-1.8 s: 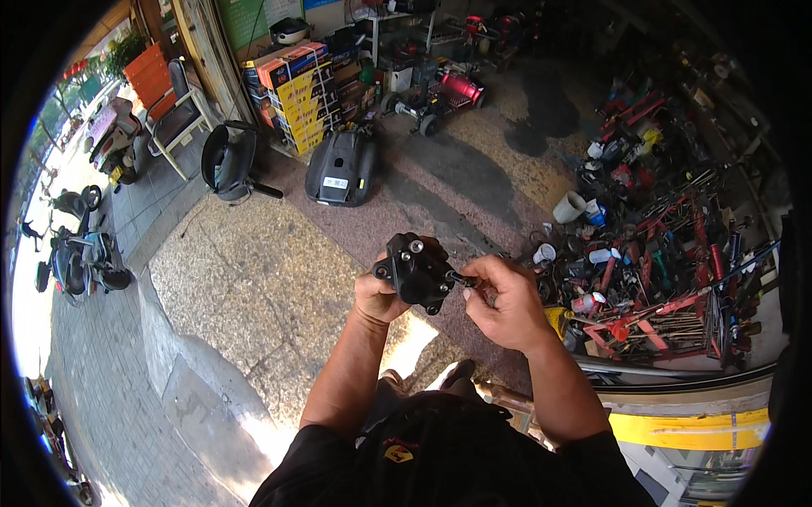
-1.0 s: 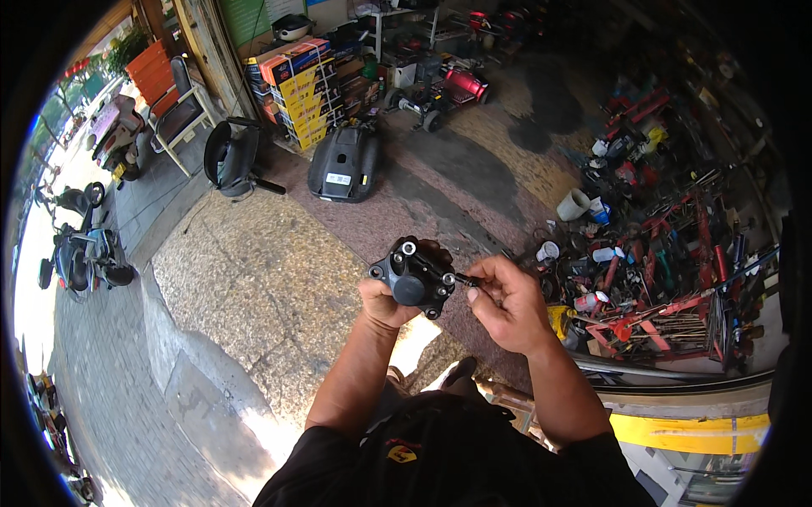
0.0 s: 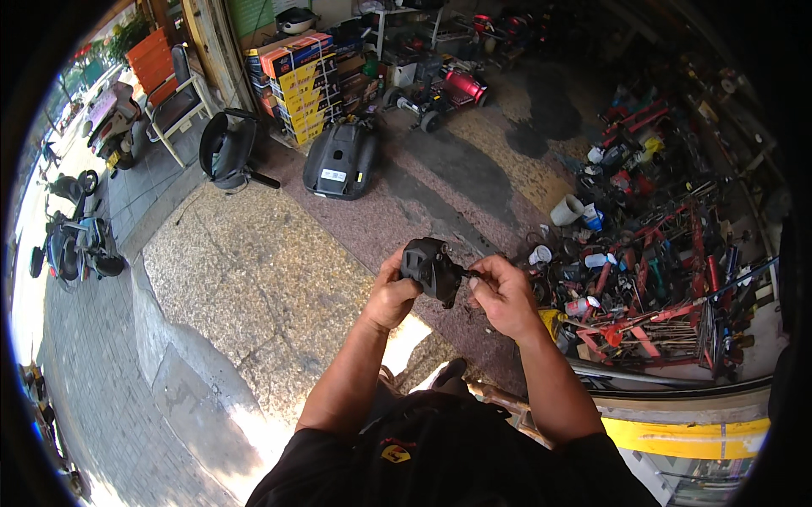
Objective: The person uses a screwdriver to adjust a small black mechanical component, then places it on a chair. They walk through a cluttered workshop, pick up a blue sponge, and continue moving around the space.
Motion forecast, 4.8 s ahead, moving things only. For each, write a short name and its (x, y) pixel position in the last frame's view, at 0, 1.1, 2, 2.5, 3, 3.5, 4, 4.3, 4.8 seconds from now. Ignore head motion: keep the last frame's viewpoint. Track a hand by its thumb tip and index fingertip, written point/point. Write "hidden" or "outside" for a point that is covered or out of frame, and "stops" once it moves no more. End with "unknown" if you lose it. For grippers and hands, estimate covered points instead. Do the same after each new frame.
black brake caliper: (430, 270) (420, 282) (421, 289) (431, 290) (428, 285) (428, 282) (431, 281) (431, 283) (438, 284)
left hand: (420, 289)/(434, 249) (393, 276)/(434, 269) (397, 284)/(429, 273) (412, 286)/(433, 282) (406, 283)/(434, 272) (407, 281)/(431, 271) (411, 280)/(429, 276) (415, 281)/(432, 274) (427, 288)/(430, 269)
right hand: (472, 281)/(471, 274) (467, 277)/(465, 269) (463, 287)/(463, 274) (466, 281)/(467, 274) (463, 280)/(463, 269) (460, 264)/(471, 271) (457, 252)/(467, 261) (460, 259)/(471, 267) (465, 260)/(464, 271)

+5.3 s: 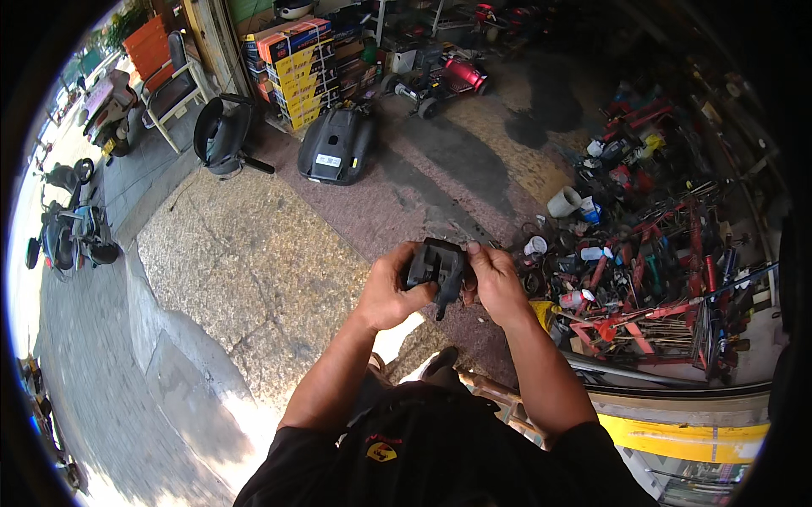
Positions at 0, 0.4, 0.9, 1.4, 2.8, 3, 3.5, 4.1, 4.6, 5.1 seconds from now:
black brake caliper: (435, 273) (441, 273) (421, 273) (406, 271) (454, 267) (453, 268) (453, 263) (429, 259) (419, 260) (419, 260)
left hand: (429, 290)/(430, 258) (430, 294)/(431, 252) (401, 256)/(423, 257) (380, 241)/(412, 254) (435, 290)/(431, 286) (437, 293)/(431, 284) (446, 294)/(438, 279) (423, 266)/(424, 247) (399, 251)/(414, 262) (401, 249)/(415, 262)
right hand: (466, 247)/(460, 263) (478, 242)/(466, 267) (451, 279)/(459, 265) (438, 280)/(445, 260) (468, 286)/(456, 280) (470, 283)/(456, 278) (475, 273)/(461, 270) (445, 282)/(444, 283) (426, 305)/(438, 298) (418, 300)/(432, 285)

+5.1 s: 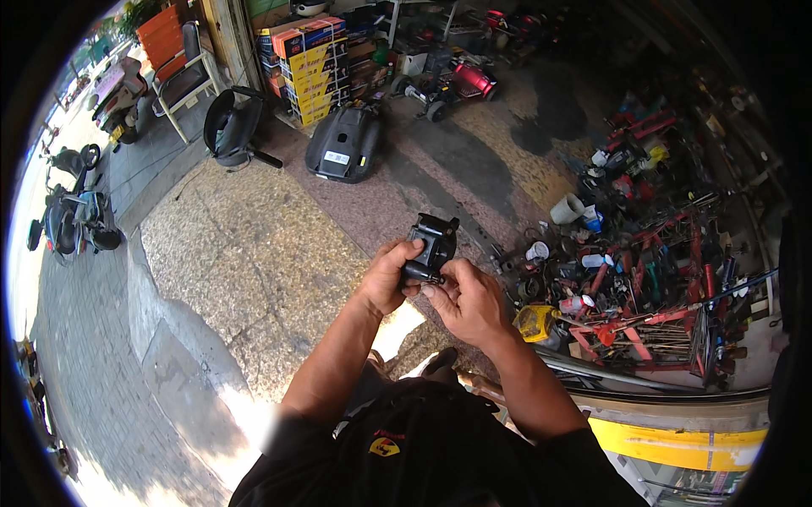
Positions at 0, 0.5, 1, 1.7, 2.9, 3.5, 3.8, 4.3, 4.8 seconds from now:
black brake caliper: (430, 250) (436, 245) (430, 235) (426, 230) (437, 231) (441, 236) (437, 241) (425, 250) (429, 248)
left hand: (414, 238)/(426, 252) (417, 237)/(436, 246) (398, 227)/(436, 229) (392, 221)/(438, 220) (421, 226)/(433, 227) (426, 230)/(435, 227) (423, 235)/(431, 232) (406, 244)/(416, 240) (409, 239)/(421, 240)
right hand: (429, 288)/(443, 274) (435, 280)/(445, 276) (441, 287)/(446, 280) (455, 267)/(464, 258) (462, 221)/(468, 220) (461, 222)/(467, 226) (454, 237)/(464, 232) (436, 243)/(446, 235) (442, 243)/(453, 234)

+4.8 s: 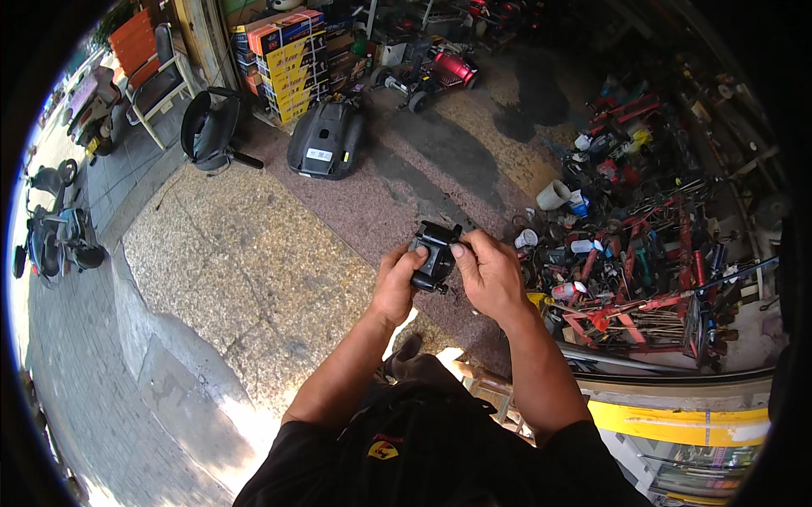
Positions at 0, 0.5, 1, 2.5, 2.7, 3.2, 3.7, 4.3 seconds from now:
black brake caliper: (434, 256) (433, 220) (453, 159) (481, 55) (485, 51) (488, 44) (483, 36) (483, 29)
left hand: (415, 249)/(425, 248) (417, 210)/(423, 216) (441, 149)/(449, 158) (486, 62)/(470, 48) (491, 57)/(475, 49) (489, 41)/(486, 44) (481, 31)/(483, 37) (474, 20)/(485, 27)
right hand: (452, 255)/(463, 245) (455, 200)/(461, 200) (477, 139)/(478, 144) (500, 56)/(494, 58) (506, 51)/(499, 53) (504, 57)/(503, 57) (494, 43)/(494, 45) (489, 35)/(489, 35)

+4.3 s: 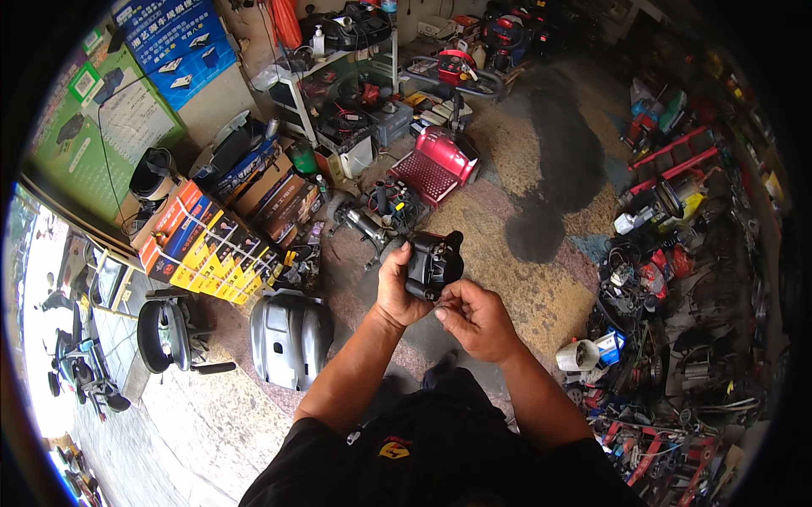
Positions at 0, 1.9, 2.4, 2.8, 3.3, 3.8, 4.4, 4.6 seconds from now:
black brake caliper: (431, 264) (532, 118) (551, 106) (560, 100) (540, 70) (519, 50) (522, 43) (513, 38)
left hand: (405, 241)/(441, 239) (536, 118)/(523, 107) (546, 98)/(544, 99) (567, 99)/(563, 101) (540, 65)/(540, 69) (509, 46)/(507, 52) (466, 30)/(467, 33) (463, 32)/(464, 34)
right hand: (439, 312)/(443, 302) (545, 133)/(540, 143) (564, 106)/(563, 113) (566, 100)/(569, 103) (545, 69)/(543, 71) (519, 45)/(517, 50) (520, 39)/(520, 44) (512, 34)/(511, 38)

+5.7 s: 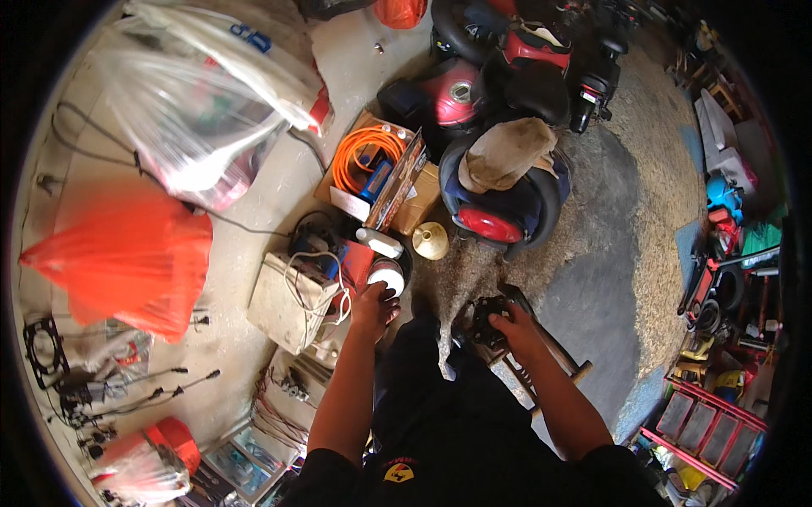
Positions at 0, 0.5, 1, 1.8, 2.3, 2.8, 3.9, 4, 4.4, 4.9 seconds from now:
black brake caliper: (490, 322) (451, 263) (433, 246) (434, 262) (440, 274) (495, 339) (445, 287) (440, 274) (418, 228) (413, 224)
blue plastic bottle: (377, 180) (377, 180) (377, 180) (371, 185) (353, 236) (478, 267) hidden hidden hidden hidden
left hand: (380, 284)/(385, 285) (386, 229)/(387, 232) (381, 203)/(374, 200) (371, 199)/(362, 191) (363, 258)/(351, 241) (470, 292)/(462, 265) (362, 203)/(347, 203) (364, 195)/(347, 195) (382, 218)/(372, 207) (372, 217)/(370, 212)
right hand: (490, 316)/(492, 305) (452, 256)/(457, 256) (431, 238)/(438, 243) (434, 255)/(441, 260) (442, 264)/(448, 263) (496, 334)/(500, 330) (445, 281)/(454, 279) (438, 268)/(446, 268) (415, 221)/(425, 226) (412, 218)/(422, 225)

